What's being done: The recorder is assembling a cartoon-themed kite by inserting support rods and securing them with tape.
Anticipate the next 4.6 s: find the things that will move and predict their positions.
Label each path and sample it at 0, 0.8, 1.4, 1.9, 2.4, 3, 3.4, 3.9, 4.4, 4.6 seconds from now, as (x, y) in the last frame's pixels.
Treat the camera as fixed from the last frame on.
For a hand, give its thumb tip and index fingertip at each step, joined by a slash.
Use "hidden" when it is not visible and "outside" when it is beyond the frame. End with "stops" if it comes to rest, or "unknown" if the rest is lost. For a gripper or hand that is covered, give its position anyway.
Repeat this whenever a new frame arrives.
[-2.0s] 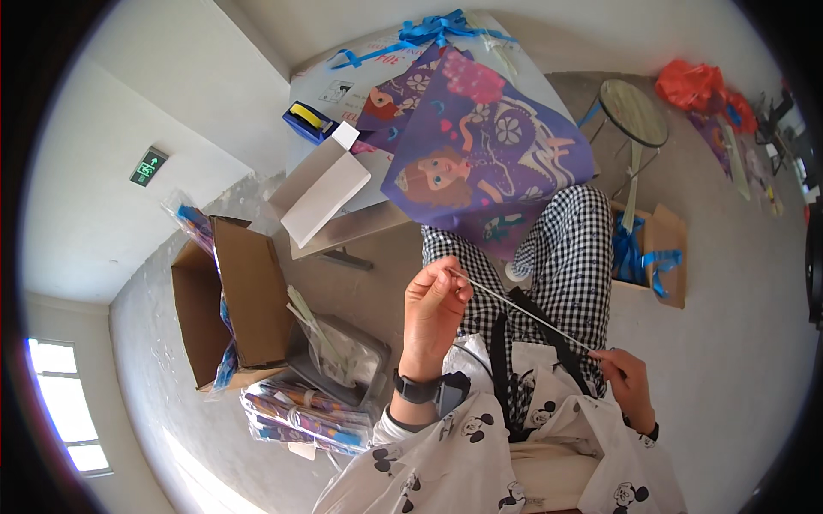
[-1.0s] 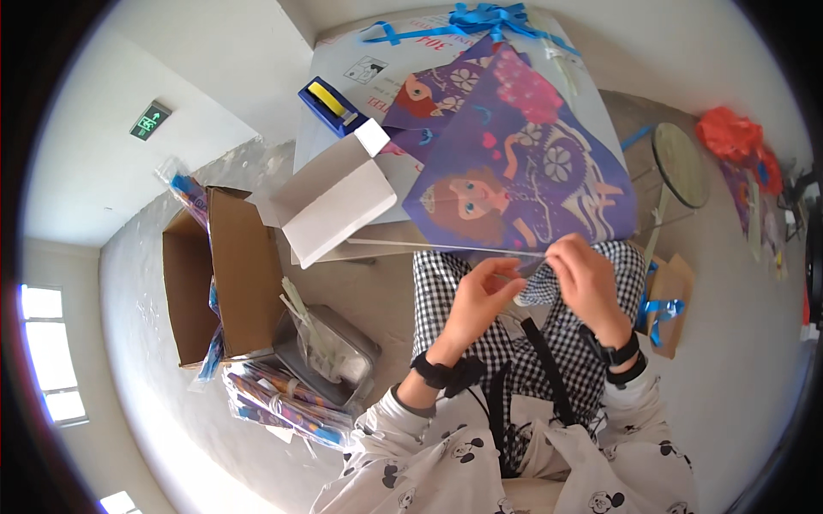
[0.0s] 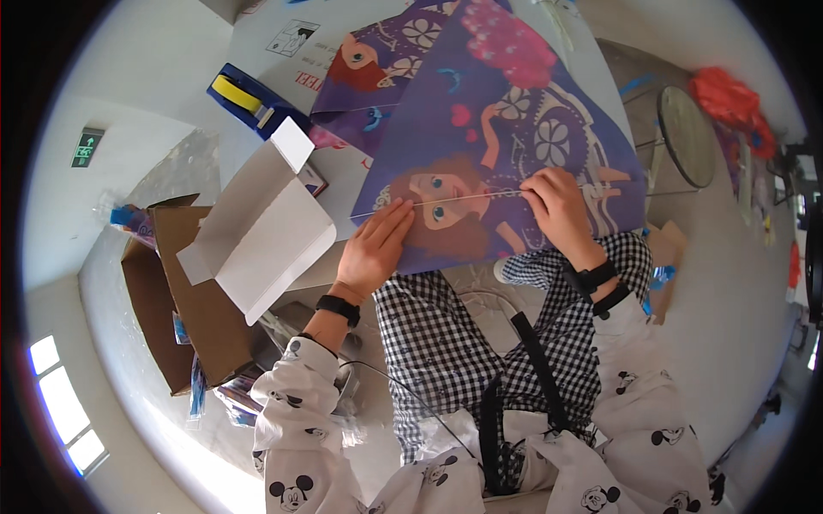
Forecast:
right hand: (528, 194)/(530, 188) (495, 195)/(494, 189) stops

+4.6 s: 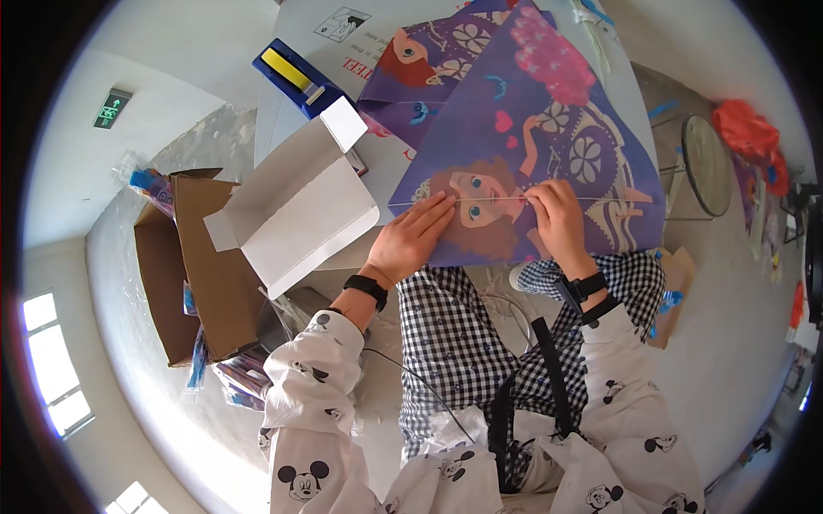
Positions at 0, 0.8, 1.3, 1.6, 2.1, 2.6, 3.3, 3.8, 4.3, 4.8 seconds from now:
left hand: (431, 232)/(452, 208) (424, 235)/(452, 208) (425, 233)/(452, 208) (428, 234)/(452, 208) (424, 232)/(449, 209) (424, 233)/(449, 208) (428, 233)/(451, 207) (433, 230)/(454, 206) (437, 224)/(448, 198) (455, 232)/(456, 200)
right hand: (534, 198)/(535, 196) (535, 199)/(535, 195) (528, 201)/(530, 201) (529, 202)/(531, 197) (542, 202)/(541, 195) (544, 201)/(543, 197) (545, 200)/(544, 196) (555, 206)/(551, 195) (539, 240)/(536, 221) (326, 83)/(345, 87)

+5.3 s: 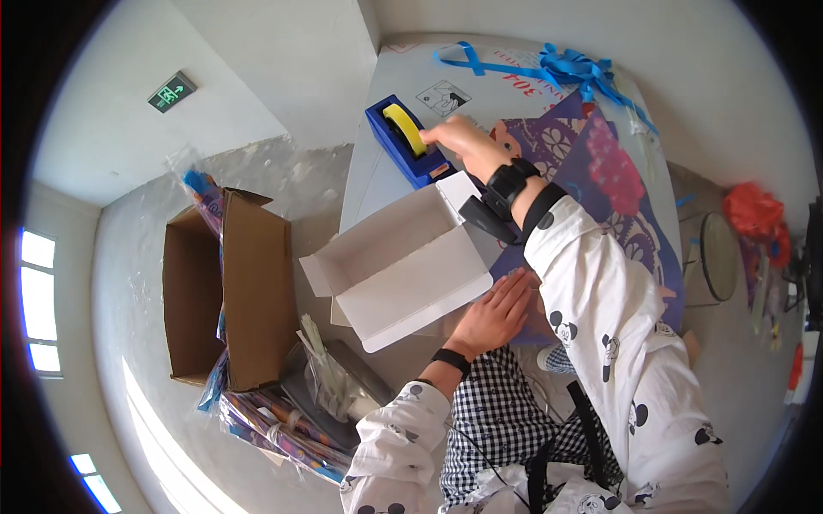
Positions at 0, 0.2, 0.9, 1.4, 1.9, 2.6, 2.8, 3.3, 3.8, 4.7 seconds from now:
open white cardboard box: (403, 266) (403, 266) (403, 266) (391, 278) (534, 71) (524, 114) stops
strip of clear tape: (423, 145) (425, 147) (454, 152) (466, 183) (454, 206) (451, 192) (454, 191) (500, 289) (513, 312) (609, 323)
left hand: (523, 313)/(527, 290) (520, 314)/(526, 292) (482, 345)/(491, 329) (360, 313)/(356, 305) (484, 86)/(479, 67) (391, 139)/(391, 140) (407, 185)/(424, 194) (399, 168)/(430, 178) (421, 166)/(428, 176) (392, 304)/(394, 286)
right hand: (423, 135)/(427, 139) (424, 141)/(436, 141) (478, 162)/(479, 168) (491, 189)/(487, 199) (456, 228)/(447, 229) (466, 214)/(457, 223) (465, 209)/(459, 223) (563, 376)/(560, 380) (577, 421)/(574, 422) (681, 363)/(682, 356)

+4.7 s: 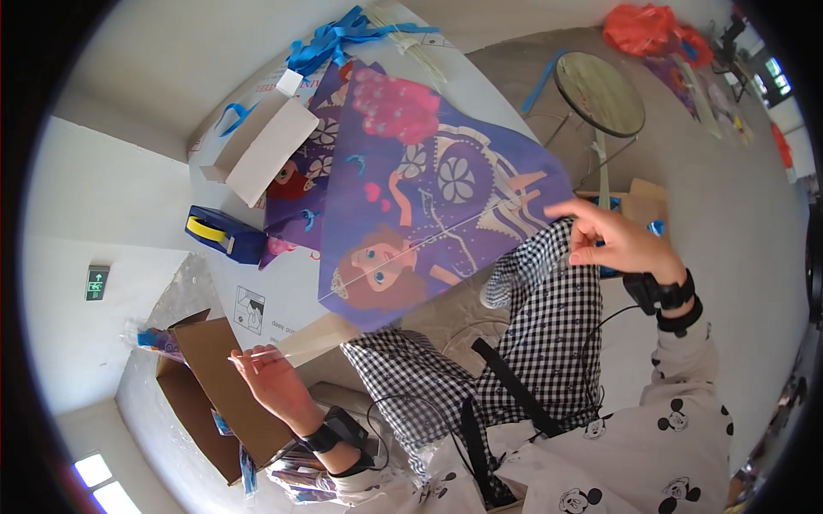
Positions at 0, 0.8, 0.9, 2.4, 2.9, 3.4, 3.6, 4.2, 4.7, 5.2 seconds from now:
strip of clear tape: (405, 280) (405, 289) (404, 290) (422, 245) stops
left hand: (242, 361)/(236, 350) (273, 346)/(269, 334) (274, 345)/(271, 333) (298, 306)/(301, 304) stops
right hand: (572, 256)/(569, 246) (577, 210)/(584, 209) (580, 207)/(588, 207) (538, 182)/(539, 185) stops

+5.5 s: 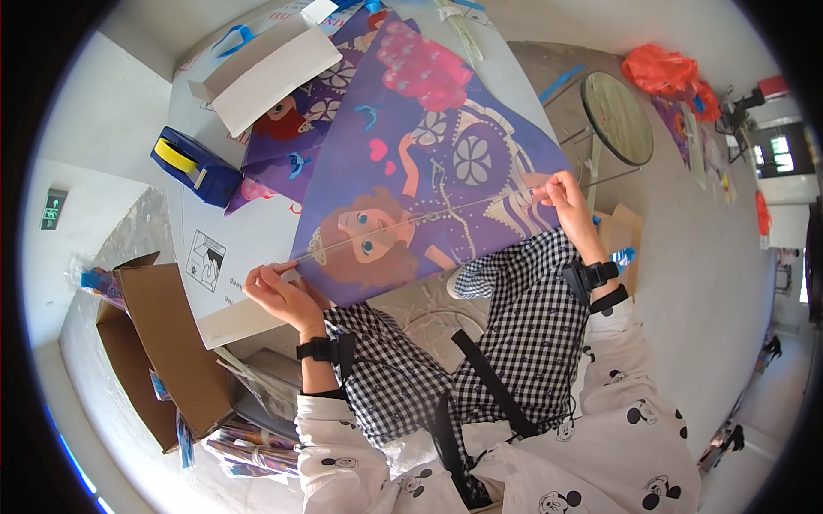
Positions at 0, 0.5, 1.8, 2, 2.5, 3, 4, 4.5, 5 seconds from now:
left hand: (264, 269)/(266, 267) (264, 269)/(266, 268) (271, 262)/(273, 267) (276, 257)/(278, 264) (284, 259)/(285, 265) (276, 263)/(280, 268) stops
right hand: (549, 183)/(547, 186) (550, 182)/(549, 186) (548, 183)/(555, 172) (550, 182)/(560, 172) (550, 182)/(560, 174) (542, 184)/(554, 175) (543, 181)/(548, 182) (554, 186)/(556, 181) (542, 184)/(545, 184)

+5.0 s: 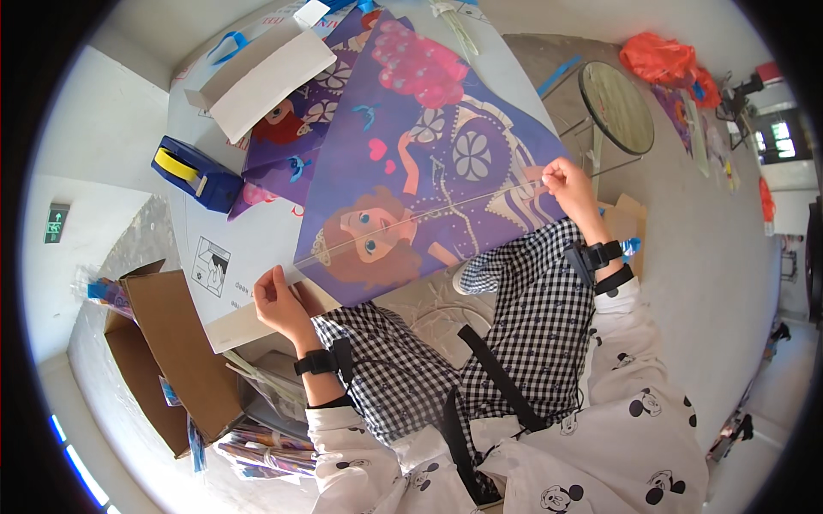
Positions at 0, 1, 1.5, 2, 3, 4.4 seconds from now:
thin white kite rod: (422, 215) (422, 215) (422, 215) (422, 215) (422, 215) (439, 329)
purple princess kite sheet: (417, 166) (417, 166) (417, 166) (417, 166) (417, 166) (430, 286)
strip of clear tape: (415, 220) (413, 219) (414, 218) (414, 218) (417, 217) (399, 387)
left hand: (275, 268)/(279, 273) (284, 266)/(284, 271) (286, 262)/(286, 268) (287, 264)/(287, 270) (287, 261)/(287, 269) (208, 410)/(143, 413)
right hand: (543, 177)/(546, 176) (542, 174)/(554, 166) (544, 174)/(556, 165) (540, 178)/(560, 168) (538, 166)/(518, 161) (264, 377)/(232, 335)

